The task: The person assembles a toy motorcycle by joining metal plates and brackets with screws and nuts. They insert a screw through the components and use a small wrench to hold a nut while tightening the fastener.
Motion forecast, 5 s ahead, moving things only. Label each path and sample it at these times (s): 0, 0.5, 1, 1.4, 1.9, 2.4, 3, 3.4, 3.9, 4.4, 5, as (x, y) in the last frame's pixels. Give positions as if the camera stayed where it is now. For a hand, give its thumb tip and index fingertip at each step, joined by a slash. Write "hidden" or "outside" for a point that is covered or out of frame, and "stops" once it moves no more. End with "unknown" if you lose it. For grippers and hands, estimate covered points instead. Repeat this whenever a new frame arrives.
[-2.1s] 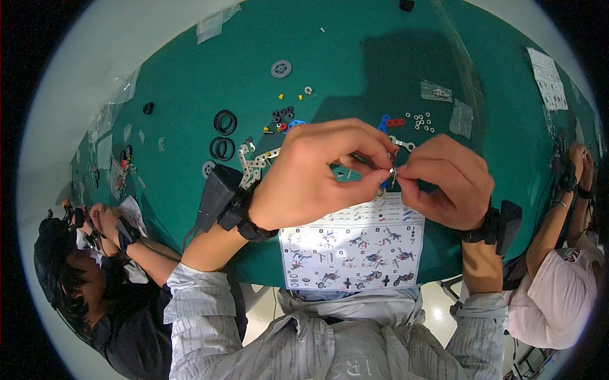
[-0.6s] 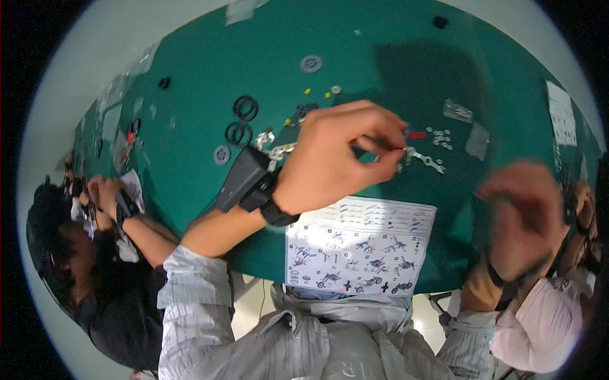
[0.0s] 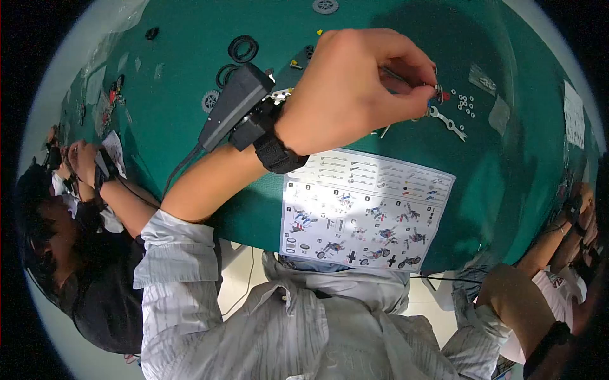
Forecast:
metal bracket assembly with blue plate: (437, 95) (434, 91) (449, 119) (455, 136) (452, 130) (458, 140) (453, 141) (451, 138) (444, 170) (451, 152) (450, 146)
left hand: (422, 96)/(425, 80) (422, 94)/(423, 78) (436, 120)/(435, 106) (442, 137)/(443, 122) (434, 132)/(439, 113) (440, 142)/(450, 126) (434, 150)/(447, 134) (429, 148)/(446, 136) (431, 169)/(436, 155) (433, 160)/(446, 147) (435, 151)/(446, 138)

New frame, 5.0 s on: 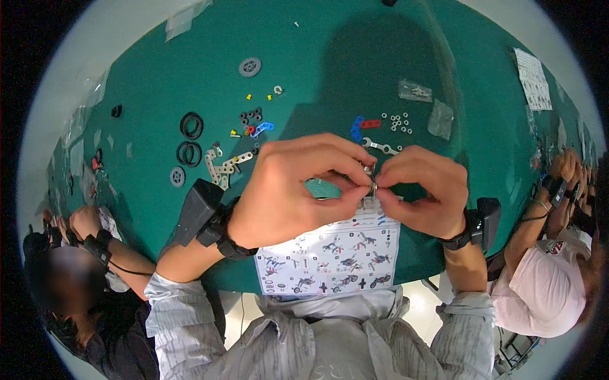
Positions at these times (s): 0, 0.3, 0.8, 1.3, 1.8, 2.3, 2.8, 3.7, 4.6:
metal bracket assembly with blue plate: (370, 183) (369, 193) (373, 180) (368, 194) (376, 189) (373, 187) (370, 192) (369, 184) (326, 138)
left hand: (355, 192)/(361, 179) (356, 196)/(362, 184) (352, 194)/(362, 186) (355, 198)/(362, 182) (361, 198)/(371, 179) (355, 196)/(364, 180) (355, 200)/(361, 186) (352, 196)/(359, 183) (313, 132)/(321, 117)
right hand: (380, 188)/(385, 179) (377, 194)/(384, 188) (383, 201)/(384, 187) (379, 194)/(384, 189) (386, 189)/(383, 191) (377, 193)/(385, 180) (376, 196)/(381, 191) (375, 195)/(380, 183) (365, 176)/(366, 165)

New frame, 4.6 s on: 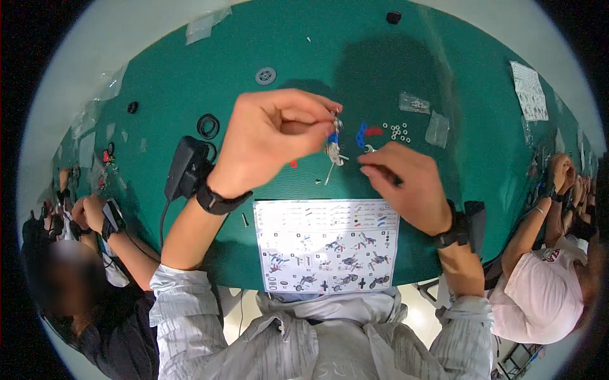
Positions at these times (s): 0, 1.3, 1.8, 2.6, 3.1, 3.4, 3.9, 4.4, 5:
metal bracket assembly with blue plate: (334, 141) (341, 157) (347, 165) (347, 180) (353, 144) (349, 145) (361, 156) (353, 152) (356, 150)
silver L-shaped hex key: (330, 172) (373, 151) (369, 155) (364, 167) (372, 171) (372, 161) (382, 138) (374, 149) (367, 152)
left hand: (323, 135)/(330, 122) (327, 151)/(333, 141) (336, 161)/(341, 151) (339, 170)/(346, 162) (336, 161)/(345, 148) (336, 153)/(341, 138) (340, 166)/(348, 157) (345, 160)/(347, 146) (344, 162)/(350, 145)
right hand: (366, 178)/(367, 168) (380, 167)/(381, 150) (371, 164)/(376, 154) (378, 176)/(374, 160) (373, 161)/(367, 159) (380, 146)/(368, 145) (377, 159)/(374, 160) (377, 154)/(382, 137) (373, 156)/(378, 150)

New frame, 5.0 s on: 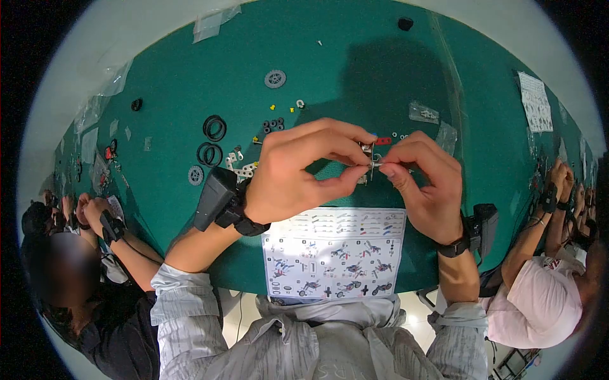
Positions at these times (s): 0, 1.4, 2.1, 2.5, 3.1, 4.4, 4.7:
metal bracket assembly with blue plate: (368, 161) (362, 167) (368, 153) (369, 152) (371, 153) (368, 153) (371, 148)
silver L-shaped hex key: (379, 164) (369, 180) (377, 174) (381, 173) (394, 169) (381, 182) (380, 178)
left hand: (355, 173)/(363, 157) (347, 181)/(354, 176) (362, 168)/(360, 144) (347, 168)/(359, 155) (350, 173)/(357, 159) (343, 174)/(364, 155) (351, 162)/(368, 147)
right hand: (384, 168)/(389, 162) (374, 186)/(378, 175) (380, 170)/(385, 164) (380, 168)/(386, 162) (384, 171)/(389, 164) (380, 170)/(385, 168) (381, 160)/(382, 161)

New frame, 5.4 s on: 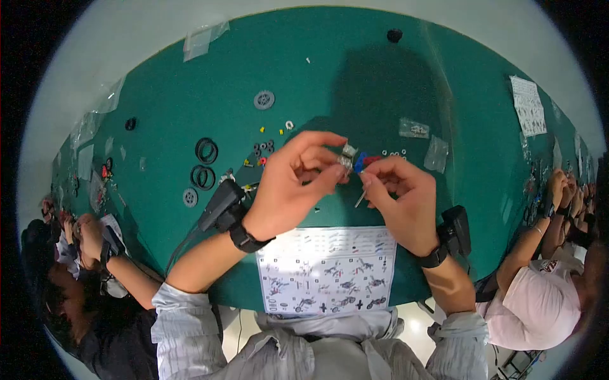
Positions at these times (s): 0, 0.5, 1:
metal bracket assembly with blue plate: (352, 160) (334, 154) (336, 164)
silver L-shaped hex key: (363, 196) (354, 206) (354, 206)
left hand: (337, 169)/(342, 139) (323, 160)/(333, 137) (324, 172)/(337, 158)
right hand: (363, 179)/(365, 177) (446, 226)/(454, 202) unknown

